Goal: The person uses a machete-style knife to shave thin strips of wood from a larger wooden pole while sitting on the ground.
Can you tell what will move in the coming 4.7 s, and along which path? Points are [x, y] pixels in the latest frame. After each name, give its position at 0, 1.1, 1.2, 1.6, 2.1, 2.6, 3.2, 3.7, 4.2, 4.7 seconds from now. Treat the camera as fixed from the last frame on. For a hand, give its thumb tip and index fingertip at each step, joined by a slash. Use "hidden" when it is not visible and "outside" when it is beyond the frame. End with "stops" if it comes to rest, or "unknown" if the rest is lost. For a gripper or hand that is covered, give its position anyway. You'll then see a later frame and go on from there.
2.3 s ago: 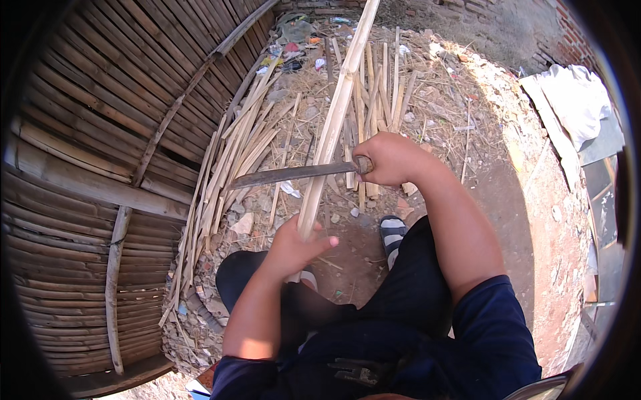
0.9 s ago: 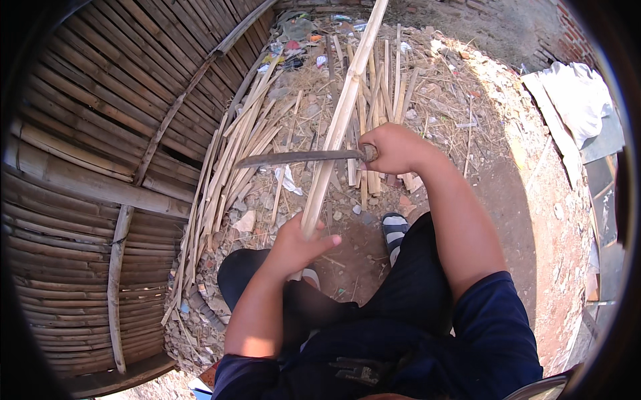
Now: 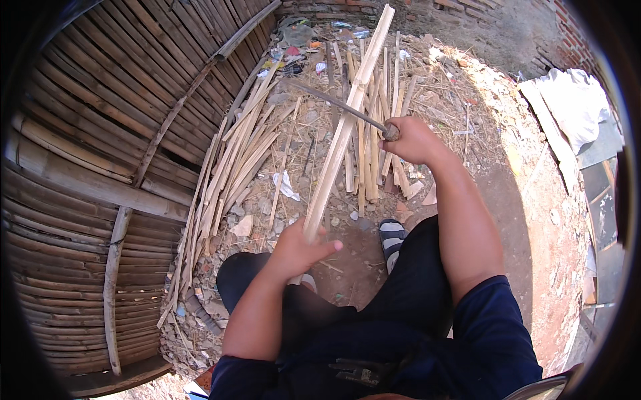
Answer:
machete with wooden handle: [345, 106] [332, 117] [350, 96] [304, 178] [318, 144] [343, 100] [348, 96] [310, 146] [307, 157] [333, 111]
right hand: [382, 148]/[385, 129] [378, 153]/[380, 135] [385, 143]/[390, 125] [363, 182]/[362, 165] [369, 170]/[372, 152] [380, 144]/[386, 127] [382, 143]/[389, 126] [366, 166]/[368, 151] [365, 174]/[364, 155] [375, 151]/[380, 132]

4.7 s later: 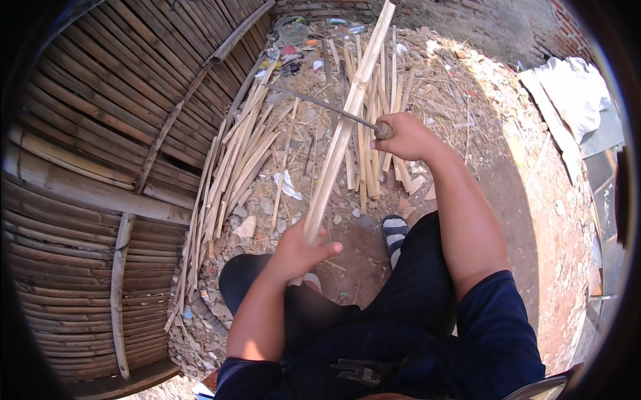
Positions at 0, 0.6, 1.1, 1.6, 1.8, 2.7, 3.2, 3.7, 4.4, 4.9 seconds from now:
machete with wooden handle: [330, 108] [354, 92] [331, 110] [297, 178] [339, 92] [326, 111] [349, 95] [299, 172] [297, 175] [298, 163]
right hand: [375, 146]/[379, 127] [382, 134]/[390, 119] [376, 145]/[379, 127] [357, 176]/[358, 160] [376, 139]/[382, 124] [372, 152]/[375, 132] [379, 142]/[384, 130] [362, 174]/[358, 158] [358, 177]/[356, 160] [357, 178]/[358, 162]

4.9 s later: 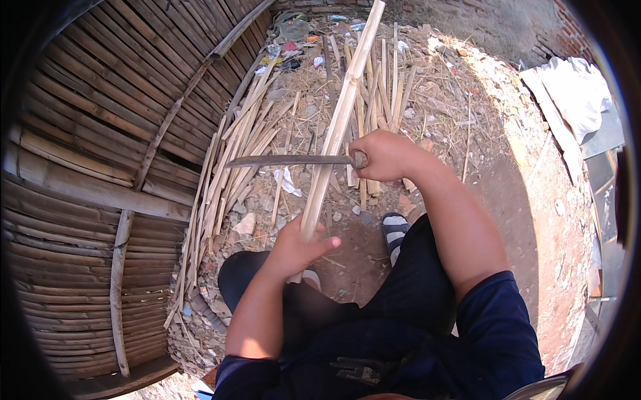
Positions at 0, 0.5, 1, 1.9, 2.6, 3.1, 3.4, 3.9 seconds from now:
machete with wooden handle: [297, 160] [354, 91] [314, 126] [345, 95] [347, 88] [312, 136] [326, 115] [329, 107]
right hand: [357, 175]/[357, 159] [378, 135]/[385, 119] [368, 154]/[370, 137] [379, 136]/[385, 119] [381, 134]/[389, 115] [368, 158]/[371, 142] [371, 152]/[374, 132] [372, 148]/[374, 127]

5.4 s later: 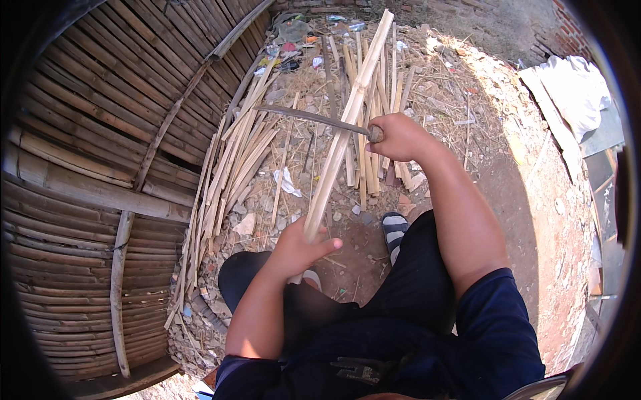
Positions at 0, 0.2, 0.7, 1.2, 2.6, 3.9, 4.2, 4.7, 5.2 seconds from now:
machete with wooden handle: [322, 119] [303, 159] [313, 125] [340, 92] [333, 102] [344, 89] [302, 170] [319, 122] [339, 95]
right hand: [370, 152]/[370, 132] [363, 172]/[361, 153] [367, 156]/[368, 136] [377, 135]/[382, 120] [374, 141]/[378, 122] [377, 134]/[384, 118] [361, 177]/[357, 158] [369, 155]/[370, 134] [372, 139]/[377, 119]

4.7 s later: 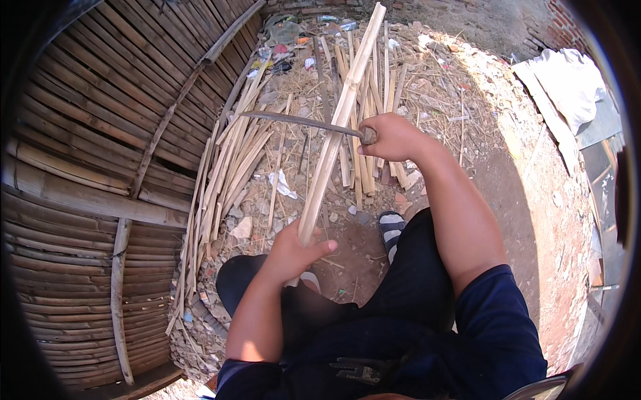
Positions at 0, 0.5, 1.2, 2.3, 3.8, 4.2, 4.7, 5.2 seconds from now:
machete with wooden handle: [311, 123] [331, 95] [308, 125] [304, 133] [299, 153] [302, 142] [329, 95] [335, 90]
right hand: [363, 155]/[363, 133] [365, 139]/[370, 119] [358, 153]/[359, 130] [357, 163]/[355, 140] [358, 169]/[353, 147] [360, 164]/[358, 145] [368, 132]/[373, 117] [366, 133]/[372, 115]

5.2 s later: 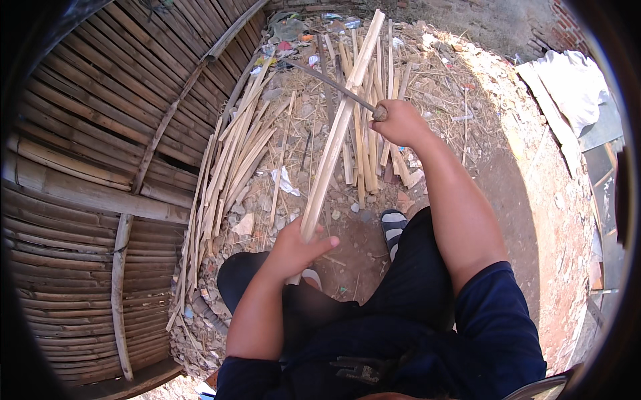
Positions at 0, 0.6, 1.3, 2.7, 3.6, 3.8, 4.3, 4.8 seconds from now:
machete with wooden handle: [339, 87] [329, 101] [340, 88] [327, 105] [311, 137] [311, 139] [314, 127] [313, 130]
right hand: [370, 131]/[376, 113] [366, 138]/[373, 125] [370, 133]/[379, 113] [369, 142]/[371, 120] [366, 162]/[362, 138] [365, 162]/[361, 138] [364, 155]/[365, 137] [365, 156]/[363, 134]

